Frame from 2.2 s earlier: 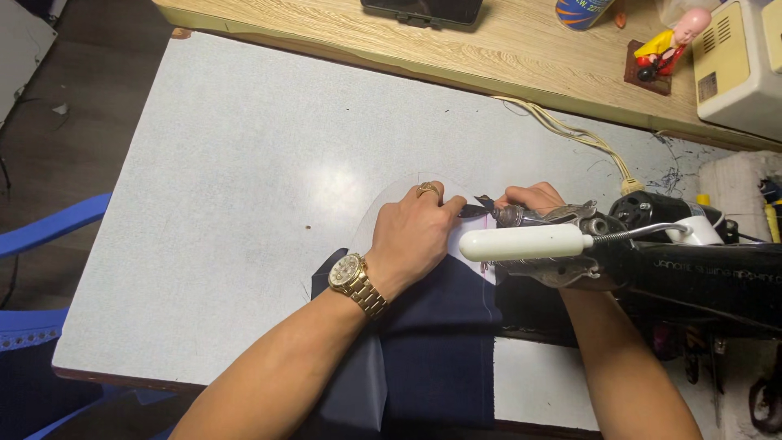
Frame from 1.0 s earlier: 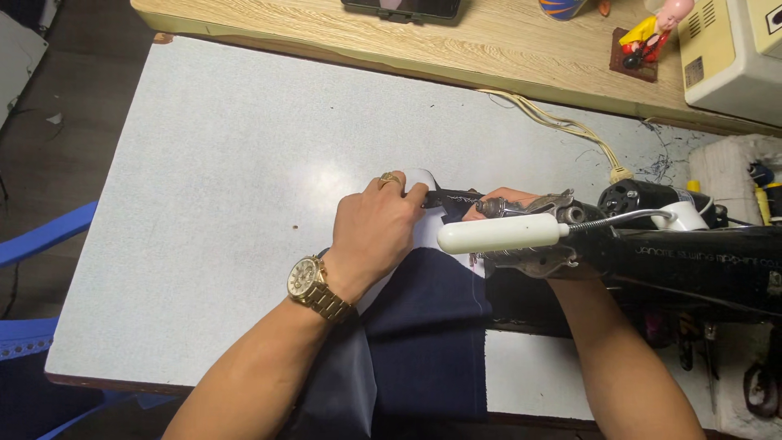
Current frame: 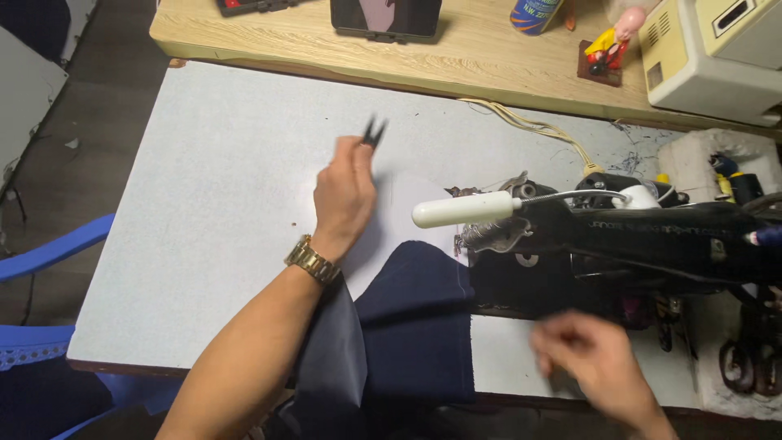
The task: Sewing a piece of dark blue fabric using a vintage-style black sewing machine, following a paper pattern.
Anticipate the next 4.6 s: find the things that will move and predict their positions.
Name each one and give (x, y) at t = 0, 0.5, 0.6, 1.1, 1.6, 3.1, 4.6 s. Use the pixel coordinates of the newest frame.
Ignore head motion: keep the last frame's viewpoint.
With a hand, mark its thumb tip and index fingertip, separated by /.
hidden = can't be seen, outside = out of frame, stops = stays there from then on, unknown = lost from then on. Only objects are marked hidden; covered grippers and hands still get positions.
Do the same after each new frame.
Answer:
red-handled thread snips: (369, 142) (578, 403) (583, 383) (672, 336) stops
left hand: (371, 154)/(372, 153) outside/(609, 402) outside/(588, 381) (436, 343)/(448, 327) (413, 317)/(418, 286) (462, 315)/(461, 279) (452, 294)/(466, 285)
right hand: (535, 346)/(535, 348) outside/(546, 395) (609, 411)/(568, 384) (608, 365)/(615, 351) (484, 327)/(487, 309) (467, 369)/(467, 321) (467, 401)/(461, 335)

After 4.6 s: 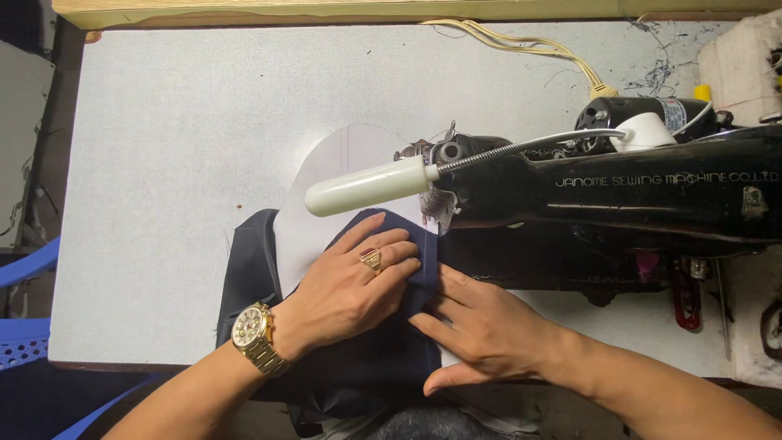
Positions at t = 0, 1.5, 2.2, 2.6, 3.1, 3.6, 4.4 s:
left hand: (401, 275)/(414, 264) (419, 307)/(429, 274) (414, 312)/(427, 274) (416, 313)/(430, 275) (409, 311)/(428, 277) (413, 313)/(421, 286) (409, 285)/(425, 255)
right hand: (417, 394)/(414, 319) (420, 390)/(425, 337) (420, 388)/(424, 340) (420, 387)/(423, 338) (420, 382)/(438, 345) (416, 334)/(427, 298) (415, 336)/(428, 302)

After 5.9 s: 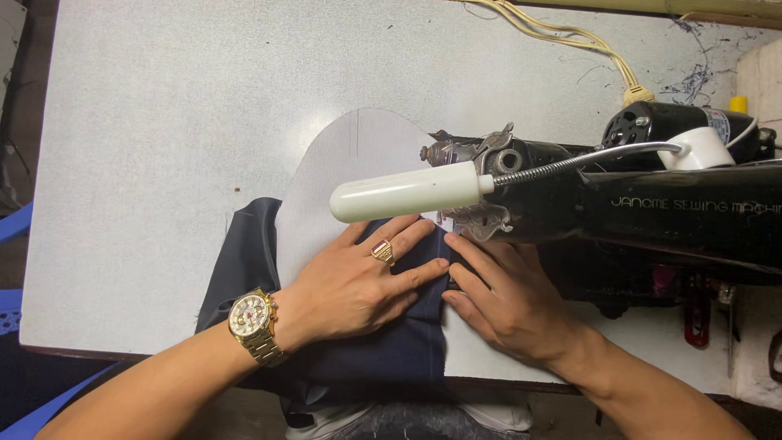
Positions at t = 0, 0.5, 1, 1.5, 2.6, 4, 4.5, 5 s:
dark blue fabric piece with white panel and lining: (376, 287) (375, 282) (375, 278) (377, 273) (373, 278) (356, 327) (355, 364) (358, 438)
left hand: (422, 292)/(445, 262) (422, 287)/(446, 255) (422, 278)/(447, 247) (420, 268)/(449, 238) (417, 264)/(448, 232) outside outside outside
right hand: (445, 295)/(450, 266) (446, 290)/(450, 262) (448, 286)/(448, 253) (453, 280)/(456, 261) (469, 350)/(470, 333) (404, 370)/(411, 348) outside outside

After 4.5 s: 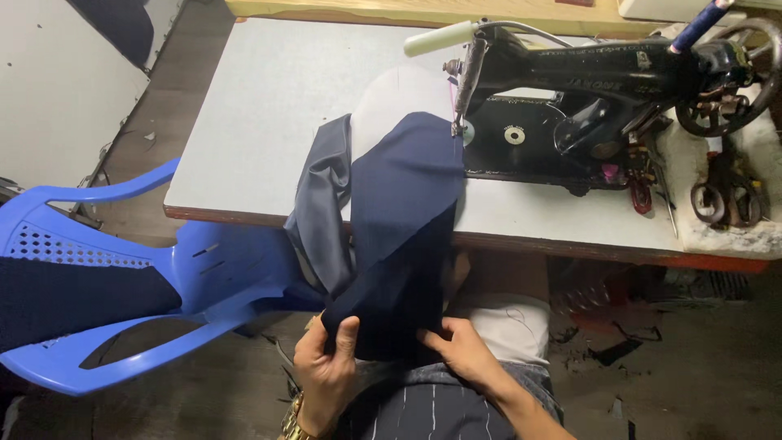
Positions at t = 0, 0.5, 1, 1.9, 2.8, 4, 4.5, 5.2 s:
dark blue fabric piece with white panel and lining: (401, 220) (408, 232) (413, 224) (415, 224) (427, 230) (409, 173) (414, 152) (414, 149)
left hand: (351, 320)/(351, 322) (399, 374)/(403, 370) (427, 373)/(437, 367) (423, 377)/(424, 374) (454, 410)/(458, 398) (431, 195)/(445, 159) (442, 174)/(452, 152) (444, 176)/(452, 156)
right hand: (419, 331)/(422, 341) (432, 381)/(432, 369) (460, 368)/(463, 353) (457, 377)/(465, 373) (472, 405)/(477, 400) (446, 203)/(440, 187) (438, 211)/(441, 183) (441, 205)/(444, 188)

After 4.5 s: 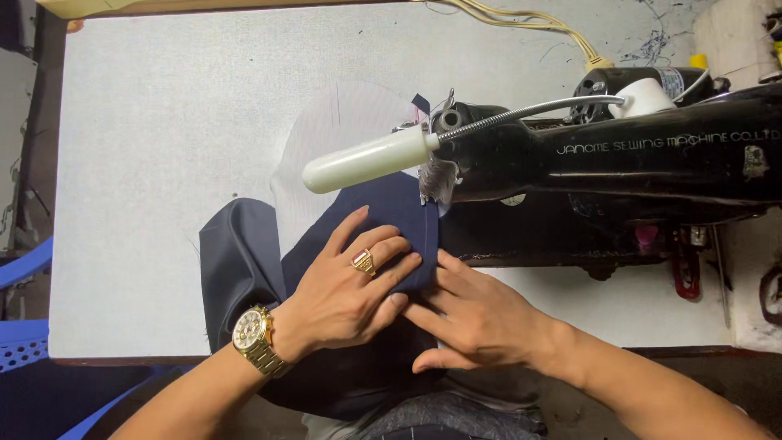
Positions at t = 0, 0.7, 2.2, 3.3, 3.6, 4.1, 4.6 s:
left hand: (408, 295)/(420, 259) (412, 293)/(421, 261) (416, 302)/(426, 271) stops
right hand: (406, 367)/(408, 306) (409, 370)/(413, 318) (409, 377)/(423, 330) (408, 379)/(422, 332) (410, 382)/(430, 339) (428, 326)/(440, 283) (429, 320)/(439, 282)

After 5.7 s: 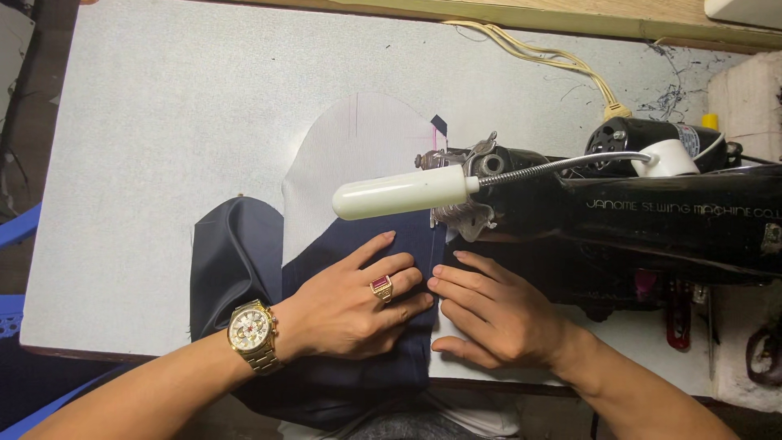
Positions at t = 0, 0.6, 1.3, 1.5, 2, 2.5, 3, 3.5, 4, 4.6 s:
dark blue fabric piece with white panel and lining: (362, 271) (361, 265) (363, 255) (363, 253) (364, 251) (366, 257) (366, 255) (365, 253) (364, 252) (364, 247)
left hand: (407, 319)/(430, 296) (409, 311)/(431, 286) (410, 299)/(434, 272) (411, 297)/(434, 269) (411, 293)/(436, 266) (431, 358)/(421, 274) (415, 320)/(423, 292) (419, 323)/(426, 296) (408, 331)/(426, 298) (408, 335)/(429, 296)
right hand: (430, 343)/(445, 307) (429, 335)/(445, 299) (430, 323)/(447, 286) (430, 321)/(444, 284) (434, 313)/(455, 289) (443, 412)/(427, 357) (419, 392)/(432, 341) (420, 393)/(433, 342) (428, 339)/(446, 310) (423, 329)/(448, 306)

